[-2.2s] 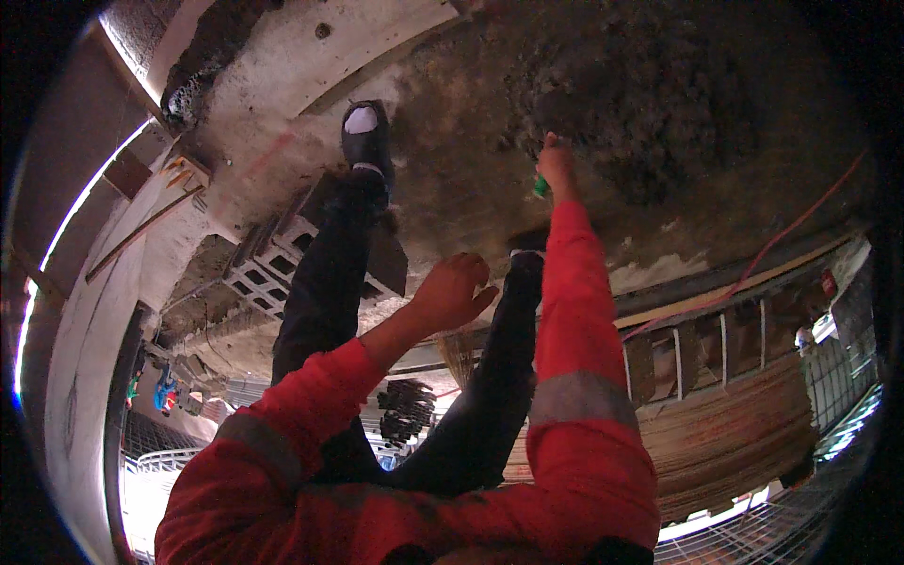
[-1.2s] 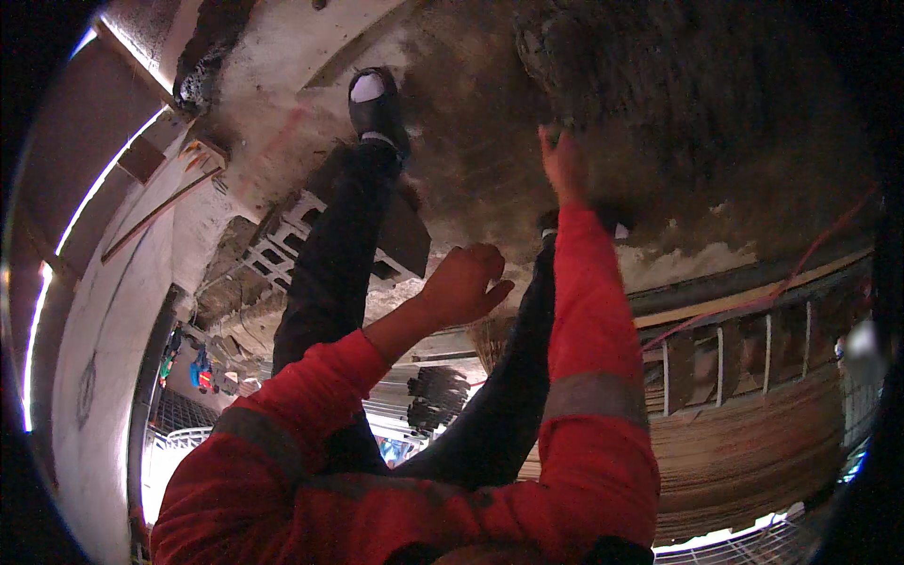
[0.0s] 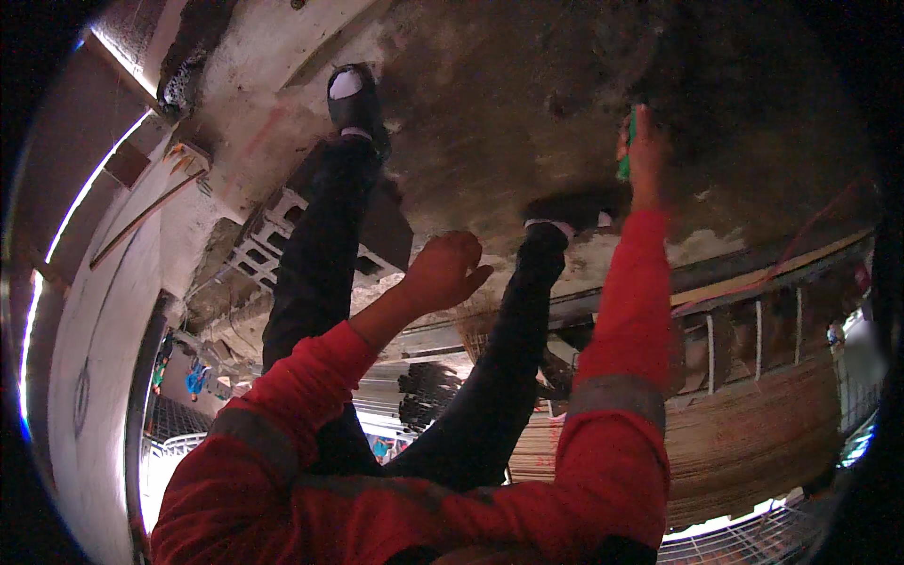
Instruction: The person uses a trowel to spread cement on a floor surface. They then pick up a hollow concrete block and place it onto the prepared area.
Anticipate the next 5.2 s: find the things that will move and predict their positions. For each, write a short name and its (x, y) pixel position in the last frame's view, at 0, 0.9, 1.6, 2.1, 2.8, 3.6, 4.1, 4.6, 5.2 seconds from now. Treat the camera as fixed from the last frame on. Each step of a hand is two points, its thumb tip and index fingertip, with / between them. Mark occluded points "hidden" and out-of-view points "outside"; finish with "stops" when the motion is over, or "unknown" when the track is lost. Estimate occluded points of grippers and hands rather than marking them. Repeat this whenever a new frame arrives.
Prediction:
green-handled trowel: (636, 102) (589, 117) (586, 106) (519, 39) (559, 92) (571, 109) (538, 128) (501, 103) (569, 62)
left hand: (486, 269)/(472, 264) (484, 262)/(467, 256) (490, 263)/(472, 257) (493, 287)/(478, 271) (489, 282)/(475, 273) (496, 278)/(478, 270) (494, 279)/(474, 270) (482, 292)/(468, 279) (493, 295)/(489, 281)
right hand: (640, 113)/(624, 122) (576, 129)/(581, 125) (581, 134)/(597, 123) (508, 67)/(530, 81) (557, 101)/(577, 109) (572, 142)/(587, 126) (535, 161)/(557, 153) (500, 105)/(514, 116) (572, 83)/(594, 87)

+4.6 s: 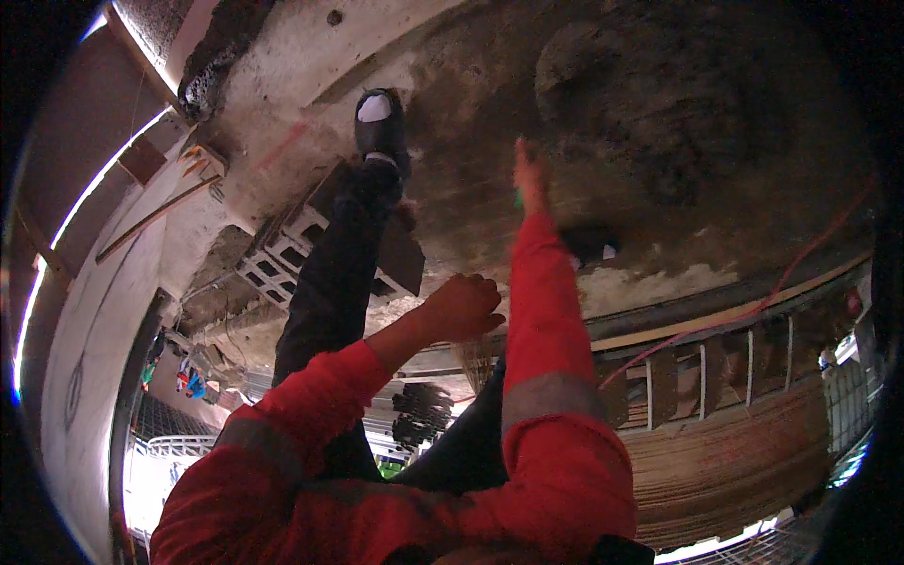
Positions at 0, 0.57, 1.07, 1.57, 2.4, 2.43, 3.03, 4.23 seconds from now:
green-handled trowel: (525, 138) (599, 110) (318, 12) (191, 81) (213, 112) (214, 107) (199, 42) (207, 63)
left hand: (503, 322)/(489, 309) (514, 327)/(510, 313) (502, 294)/(510, 281) (418, 237)/(434, 227) (272, 193)/(299, 111) (256, 193)/(294, 112) (379, 249)/(403, 225) (413, 250)/(436, 220)
right hand: (525, 141)/(536, 152) (600, 132)/(618, 135) (322, 29)/(353, 9) (203, 77)/(198, 67) (213, 113)/(233, 111) (214, 111)/(235, 106) (211, 53)/(216, 35) (210, 59)/(215, 48)

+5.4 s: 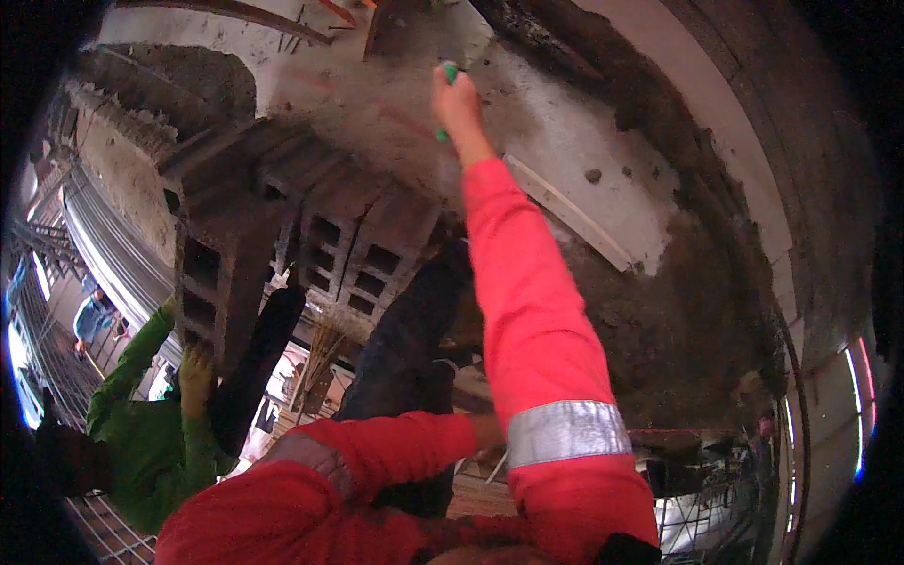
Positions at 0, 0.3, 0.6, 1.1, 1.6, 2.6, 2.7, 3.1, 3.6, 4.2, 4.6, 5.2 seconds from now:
green-handled trowel: (444, 62) (550, 105) (613, 211) (569, 366) (471, 326) (596, 285) (615, 255) (679, 160) (609, 163) (652, 183) (663, 234) (596, 356)
left hand: (546, 446)/(557, 434) (547, 446)/(558, 432) (507, 441)/(514, 433) (442, 431)/(441, 419) (419, 421)/(416, 407) (477, 429)/(480, 424) (485, 431)/(488, 425) (514, 437)/(516, 430) (544, 442)/(550, 435) (546, 431)/(547, 426) (539, 419)/(536, 414) (488, 333)/(478, 318)
right hand: (439, 67)/(451, 79) (532, 115)/(525, 129) (594, 223)/(589, 227) (551, 369)/(552, 372) (486, 335)/(487, 331) (582, 309)/(582, 312) (609, 284)/(612, 287) (680, 183)/(694, 179) (622, 169)/(600, 178) (638, 187)/(639, 202) (648, 249)/(653, 252) (602, 350)/(597, 347)

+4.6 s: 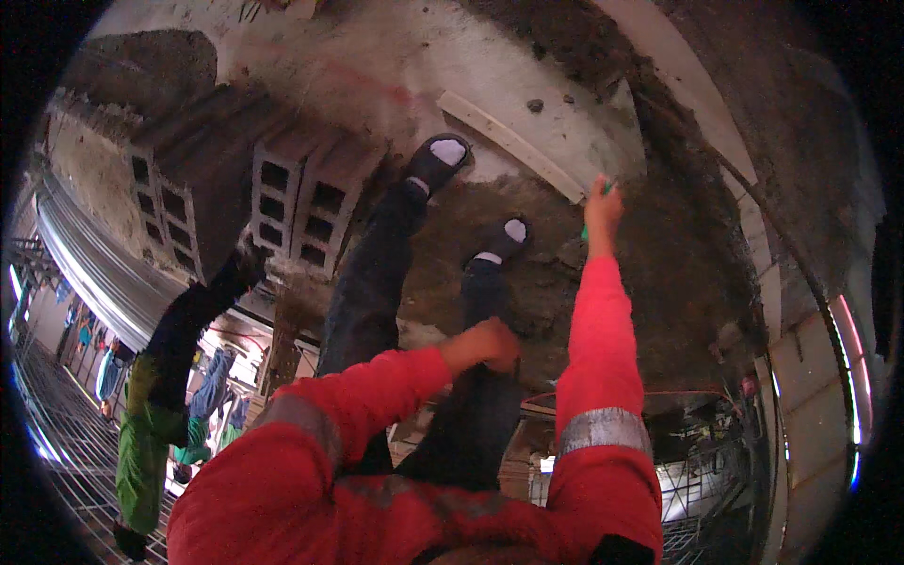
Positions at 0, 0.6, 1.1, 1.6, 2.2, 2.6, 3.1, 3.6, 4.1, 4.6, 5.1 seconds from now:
green-handled trowel: (616, 161) (562, 306) (547, 266) (547, 266) (547, 266) (547, 266) (547, 266) (547, 266) (547, 266) hidden hidden
hollow concrete block: (333, 203) (333, 203) (333, 203) (333, 203) (337, 228) (347, 228) (419, 69) (404, 87) (413, 89) (419, 114) (393, 55)
left hand: (499, 362)/(497, 357) (432, 263)/(422, 248) (322, 314)/(313, 308) (310, 251)/(307, 255) (326, 269)/(327, 272) (300, 275)/(295, 279) (335, 85)/(321, 87) (305, 53)/(315, 66) (326, 78)/(331, 84) (337, 94)/(345, 105) (270, 79)/(302, 73)
right hand: (600, 174)/(608, 181) (567, 299)/(562, 296) (576, 248)/(576, 249) (348, 169)/(360, 140) (344, 193)/(351, 169) (414, 193)/(428, 178) (504, 87)/(524, 83) (543, 38)/(523, 65) (508, 56)/(527, 66) (508, 49)/(524, 75) (547, 68)/(524, 73)

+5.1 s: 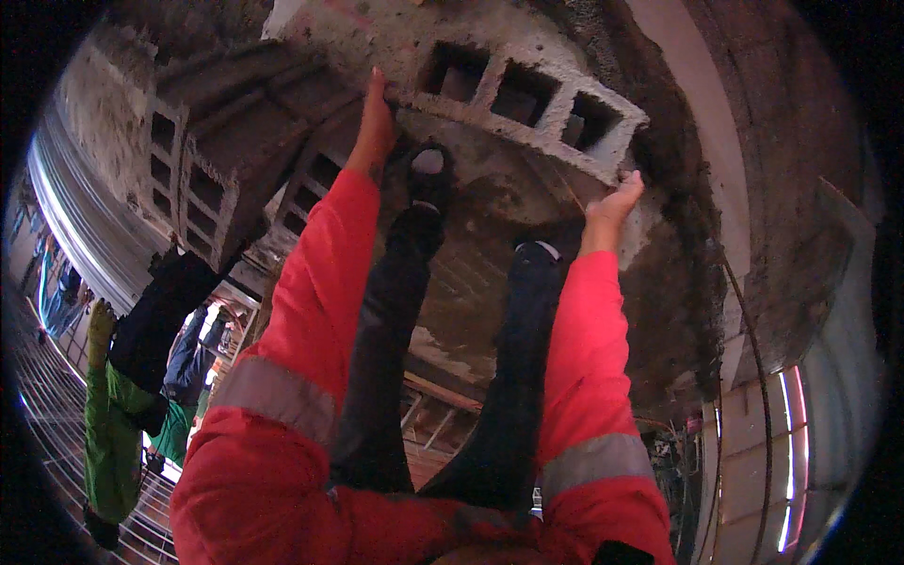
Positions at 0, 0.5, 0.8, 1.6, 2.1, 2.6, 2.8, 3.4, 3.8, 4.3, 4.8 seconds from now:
hollow concrete block: (517, 102) (528, 108) (518, 111) (624, 109) (646, 56) (638, 41) (634, 47) (629, 47) (630, 45) (634, 49) (623, 45)
left hand: (375, 71)/(405, 72) (453, 103)/(454, 108) (452, 114)/(447, 105) (532, 70)/(529, 77) (569, 10)/(563, 18) outside/(553, 4) outside/(552, 5) outside/(554, 11) (562, 1)/(554, 6) (562, 6)/(556, 11) (549, 4)/(542, 7)
right hand: (644, 175)/(620, 165) (590, 147)/(606, 152) (581, 152)/(591, 150) (635, 204)/(638, 205) (658, 154)/(666, 153) (649, 132)/(659, 129) (647, 137)/(652, 136) (642, 136)/(647, 135) (644, 132)/(649, 130) (644, 138)/(649, 135) (637, 134)/(645, 129)

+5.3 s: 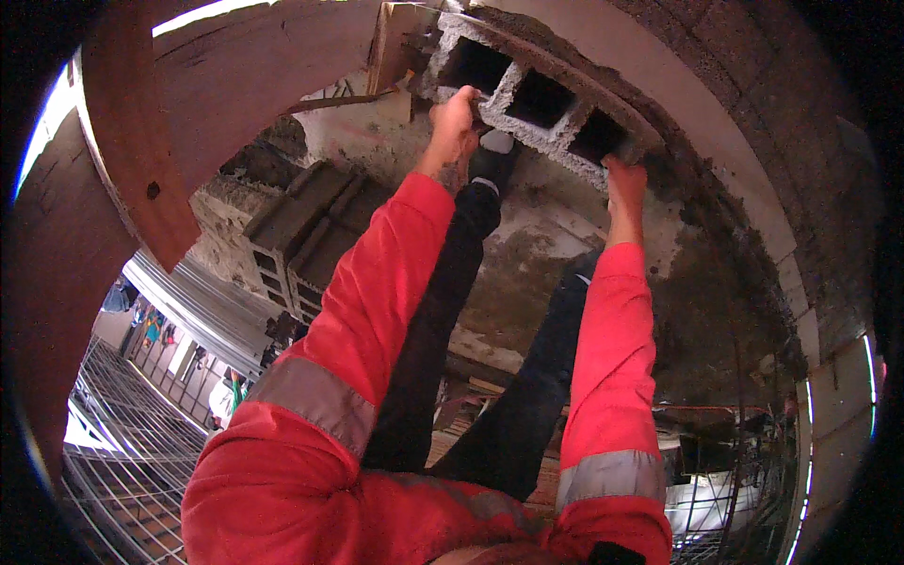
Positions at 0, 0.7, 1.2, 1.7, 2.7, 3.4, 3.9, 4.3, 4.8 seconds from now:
left hand: (479, 93)/(476, 97) (462, 86)/(471, 89) (470, 88)/(476, 92) (468, 89)/(475, 92) (470, 89)/(476, 98) (463, 88)/(468, 93) (464, 86)/(469, 91) (513, 111)/(486, 81) (512, 104)/(490, 84)

